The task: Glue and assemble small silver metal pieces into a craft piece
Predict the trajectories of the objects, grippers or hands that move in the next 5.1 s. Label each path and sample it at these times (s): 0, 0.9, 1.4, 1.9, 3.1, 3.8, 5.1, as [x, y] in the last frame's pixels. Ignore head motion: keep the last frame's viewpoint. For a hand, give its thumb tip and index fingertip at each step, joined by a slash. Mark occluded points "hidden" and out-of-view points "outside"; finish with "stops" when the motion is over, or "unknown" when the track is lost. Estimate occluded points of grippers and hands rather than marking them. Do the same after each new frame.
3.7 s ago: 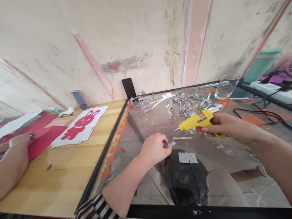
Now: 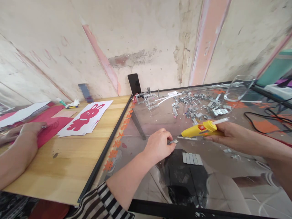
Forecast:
yellow hot glue gun: [200, 130] [199, 129] [199, 129] [200, 130] [197, 132] [198, 131] [204, 124]
silver metal strip: [173, 142] [173, 142] [173, 142] [173, 142] [174, 141] [173, 139] [172, 136]

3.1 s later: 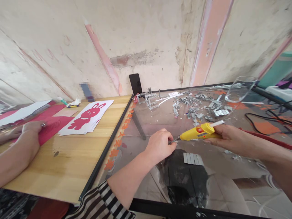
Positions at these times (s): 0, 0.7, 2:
yellow hot glue gun: [198, 132] [199, 132] [205, 125]
left hand: [174, 143]/[173, 143] [172, 142]/[172, 140] [172, 140]/[172, 138]
right hand: [203, 140]/[207, 142] [203, 140]/[205, 141] [210, 136]/[204, 130]

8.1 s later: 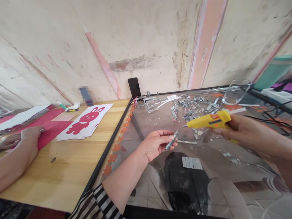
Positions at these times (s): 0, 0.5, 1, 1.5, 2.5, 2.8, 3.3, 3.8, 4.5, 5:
yellow hot glue gun: [210, 121] [224, 115] [225, 122] [229, 122] stops
silver metal strip: [172, 141] [171, 143] [169, 144] [175, 152] [172, 146] [171, 146] [173, 147] [174, 147] stops
left hand: [175, 138]/[174, 135] [175, 141]/[172, 135] [173, 144]/[170, 136] [176, 149]/[173, 148] [170, 149]/[173, 149] [170, 147]/[174, 149] [173, 148]/[175, 148] stops
right hand: [213, 128]/[213, 126] [224, 120]/[224, 119] [227, 121]/[234, 121] [192, 142]/[188, 140] [192, 141]/[187, 141] [191, 141]/[185, 140] [190, 141]/[185, 140] [190, 141]/[184, 141] [186, 142]/[177, 138] [189, 139]/[176, 139]

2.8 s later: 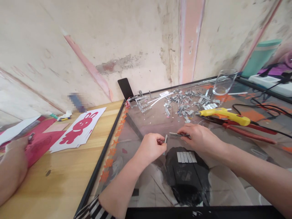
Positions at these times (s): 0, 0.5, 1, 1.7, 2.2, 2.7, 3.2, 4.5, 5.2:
silver metal strip: [166, 144] [168, 144] [169, 144] [169, 144] [170, 145] [170, 146] [170, 145] [172, 143] [172, 144]
left hand: [165, 145]/[169, 146] [168, 146]/[170, 145] [168, 145]/[171, 146] [168, 145]/[171, 145] [169, 145]/[171, 146] [169, 145]/[172, 146] [168, 145]/[170, 142] [162, 138]/[166, 134] [155, 134]/[165, 123]
right hand: [184, 136]/[179, 136] [184, 136]/[179, 136] [184, 136]/[178, 137] [180, 137]/[171, 135] [183, 135]/[171, 136] [183, 135]/[170, 137] [188, 131]/[183, 132] [190, 131]/[186, 131] [187, 132]/[177, 129]

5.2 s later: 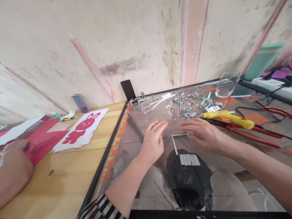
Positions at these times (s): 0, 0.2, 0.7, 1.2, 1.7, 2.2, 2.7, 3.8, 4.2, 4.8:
left hand: [158, 136]/[168, 125] [160, 136]/[163, 122] [164, 140]/[163, 127] [166, 142]/[166, 143] [177, 155]/[171, 150] [177, 156]/[172, 151] [176, 153]/[173, 149] [165, 132]/[159, 142] [167, 130]/[163, 141] [174, 136]/[174, 141]
right hand: [190, 134]/[180, 131] [188, 138]/[172, 127] [185, 138]/[170, 127] [191, 134]/[187, 132] [194, 136]/[189, 135] [193, 135]/[188, 136] [191, 133]/[187, 133] [195, 121]/[200, 125] [194, 122]/[198, 127] [179, 147]/[180, 150]

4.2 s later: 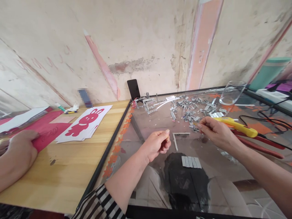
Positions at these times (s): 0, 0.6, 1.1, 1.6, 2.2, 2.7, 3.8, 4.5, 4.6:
left hand: [172, 130]/[167, 141] [179, 136]/[178, 141] [172, 133]/[174, 131] [172, 133]/[175, 132] [169, 133]/[172, 134] [165, 128]/[162, 136] [163, 128]/[156, 136] [173, 136]/[164, 145] [173, 135]/[163, 145]
right hand: [198, 125]/[201, 130] [183, 148]/[184, 151] [186, 143]/[188, 150] [179, 150]/[178, 153] [188, 142]/[192, 148] [207, 121]/[217, 128] unknown

